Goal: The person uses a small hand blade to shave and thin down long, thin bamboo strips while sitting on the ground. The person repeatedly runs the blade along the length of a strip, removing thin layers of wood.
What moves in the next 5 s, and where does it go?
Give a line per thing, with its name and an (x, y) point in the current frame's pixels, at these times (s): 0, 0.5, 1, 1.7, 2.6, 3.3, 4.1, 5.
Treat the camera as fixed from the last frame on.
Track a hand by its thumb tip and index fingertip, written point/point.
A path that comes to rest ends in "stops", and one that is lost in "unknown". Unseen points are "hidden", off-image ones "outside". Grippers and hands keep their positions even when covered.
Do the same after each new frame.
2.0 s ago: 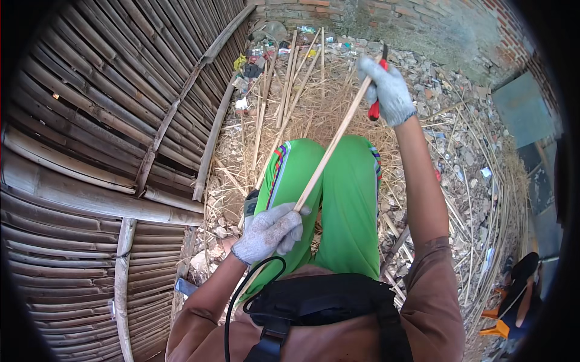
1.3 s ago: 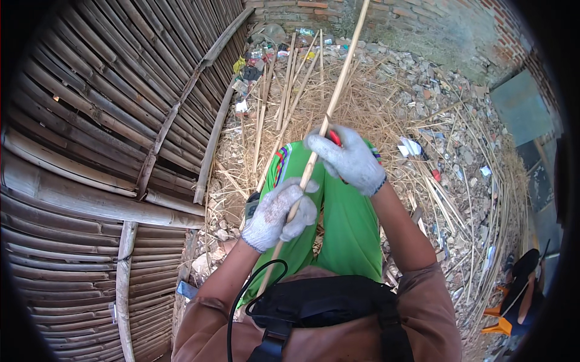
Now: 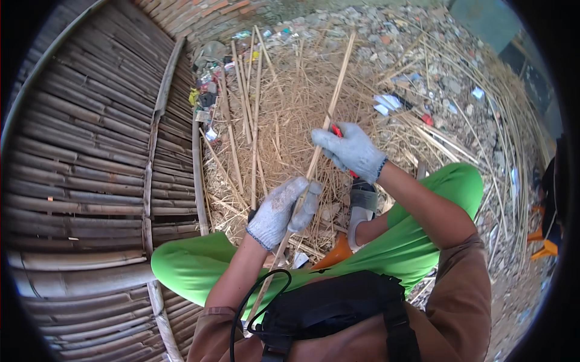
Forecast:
long thin bamboo strip: (314, 165) (310, 169) (298, 163) (301, 161) (301, 163) (303, 168) stops
small red-handled knife: (337, 132) (328, 135) (313, 132) (310, 166) (310, 162) (312, 168) (311, 163) (311, 163)
left hand: (303, 180)/(317, 190) (299, 199)/(311, 199) (284, 199)/(299, 198) (293, 195)/(303, 200) (295, 198)/(303, 201) (298, 198)/(307, 206) (302, 203)/(300, 205) (297, 200)/(308, 205)
right hand: (313, 132)/(325, 147) (307, 134)/(318, 150) (293, 134)/(303, 147) (291, 172)/(304, 180) (293, 170)/(298, 175) (295, 176)/(304, 180) (292, 170)/(302, 176) (291, 170)/(301, 177)

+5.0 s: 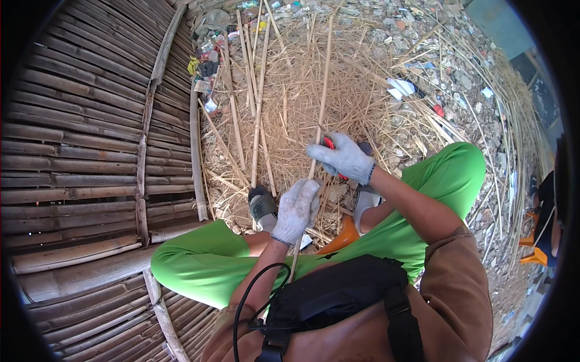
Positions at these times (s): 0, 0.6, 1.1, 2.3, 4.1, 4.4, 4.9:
long thin bamboo strip: (316, 148) (324, 153) (322, 161) (303, 163) (313, 158) (311, 161) (329, 157)
small red-handled knife: (329, 143) (338, 131) (335, 137) (315, 164) (322, 159) (320, 167) (352, 88)
left hand: (313, 182)/(322, 188) (324, 184)/(322, 178) (317, 181)/(321, 180) (300, 182)/(310, 187) (306, 189)/(316, 194) (304, 190)/(315, 195) (316, 201)/(325, 204)
right hand: (308, 149)/(316, 157) (316, 133)/(322, 142) (317, 137)/(324, 150) (308, 169)/(324, 168) (313, 159)/(330, 158) (309, 174)/(326, 169) (341, 93)/(351, 99)

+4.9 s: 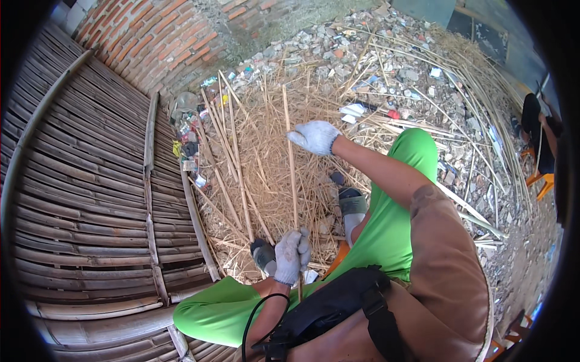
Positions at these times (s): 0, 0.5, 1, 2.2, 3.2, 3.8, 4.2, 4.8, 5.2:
long thin bamboo strip: (295, 195) (281, 197) (291, 196) (263, 197) (269, 206) (269, 198) (265, 198) (278, 177) (294, 178)
small red-handled knife: (296, 134) (291, 203) (293, 159) (280, 203) (282, 215) (281, 206) (273, 184) (280, 121) (294, 69)
left hand: (295, 233)/(305, 234) (285, 228)/(296, 230) (291, 232)/(301, 234) (269, 222)/(277, 219) (274, 225)/(281, 224) (278, 226)/(282, 225) (276, 225)/(280, 229) (290, 229)/(291, 229) (300, 236)/(300, 236)
right hand: (287, 142)/(301, 142) (282, 211)/(300, 202) (282, 170)/(300, 163) (276, 210)/(286, 203) (276, 219)/(289, 209) (272, 209)/(290, 201) (268, 191)/(283, 184) (276, 126)/(289, 124) (290, 71)/(300, 74)

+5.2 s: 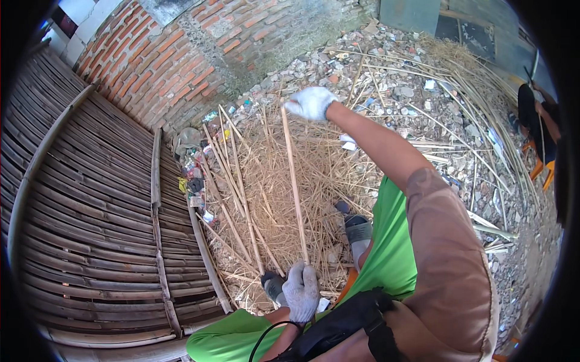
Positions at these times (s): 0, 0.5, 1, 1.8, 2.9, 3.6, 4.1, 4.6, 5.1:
long thin bamboo strip: (299, 213) (278, 227) (263, 229) (277, 225) (280, 231) (285, 220) (283, 221) (292, 221) (294, 221)
small red-handled knife: (292, 103) (299, 140) (280, 239) (282, 222) (278, 202) (280, 186) (286, 213) (290, 168) (298, 151)
left hand: (309, 269)/(309, 268) (285, 255)/(288, 248) (271, 254)/(272, 245) (285, 257)/(287, 249) (287, 262)/(289, 253) (294, 263)/(297, 259) (294, 264)/(296, 259) (302, 267)/(299, 260) (303, 266)/(304, 261)
right hand: (288, 106)/(298, 107) (294, 146)/(306, 144) (278, 244)/(288, 234) (274, 223)/(295, 215) (273, 218)/(292, 211) (274, 197)/(294, 194) (279, 211)/(297, 209) (285, 171)/(300, 175) (288, 157)/(297, 163)

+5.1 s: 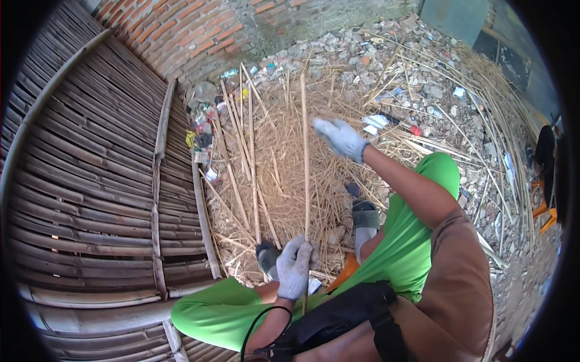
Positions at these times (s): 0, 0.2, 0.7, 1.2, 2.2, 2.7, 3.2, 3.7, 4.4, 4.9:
long thin bamboo strip: (307, 195) (314, 199) (291, 207) (285, 206) (293, 217) (297, 219) (292, 220) (299, 228) stops
small red-handled knife: (324, 122) (325, 117) (298, 158) (294, 171) (298, 148) (317, 120) (299, 200) (304, 144) (301, 156) (324, 119)
left hand: (309, 244)/(310, 238) (309, 240)/(309, 232) (294, 222)/(297, 218) (285, 215)/(288, 211) (292, 230)/(299, 236) (298, 232)/(301, 233) (294, 231)/(295, 225) (300, 238)/(303, 233) stops
right hand: (313, 126)/(319, 134) (306, 119)/(313, 124) (282, 165)/(292, 171) (283, 179)/(295, 175) (290, 164)/(311, 163) (308, 124)/(320, 127) (292, 200)/(310, 196) (297, 149)/(312, 149) (292, 170)/(314, 171) (314, 124)/(325, 130)

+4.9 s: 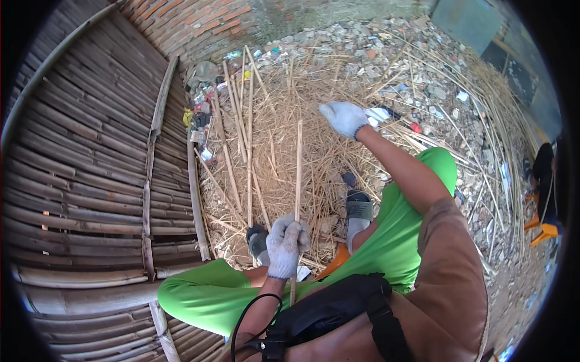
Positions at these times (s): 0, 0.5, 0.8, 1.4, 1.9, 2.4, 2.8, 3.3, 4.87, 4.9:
long thin bamboo strip: (297, 210) (295, 211) (295, 213) (295, 213) (294, 214) (295, 212) (289, 210) (301, 210) (307, 112) (312, 108)
small red-handled knife: (326, 106) (303, 147) (311, 127) (306, 157) (305, 154) (319, 113) (295, 184) (330, 99) (298, 83) (304, 79)
left hand: (296, 223)/(300, 221) (294, 222)/(298, 223) (294, 224)/(298, 224) (294, 224)/(293, 221) (291, 225)/(293, 224) (293, 223)/(298, 226) (287, 219)/(291, 221) (301, 224)/(302, 225) (237, 159)/(243, 153) (219, 149)/(225, 139)
right hand: (316, 109)/(326, 117) (295, 149)/(315, 154) (303, 131)/(321, 139) (299, 155)/(314, 156) (299, 159)/(312, 159) (310, 120)/(323, 126) (289, 190)/(305, 185) (319, 101)/(331, 110) (281, 114)/(290, 122) (283, 110)/(291, 116)

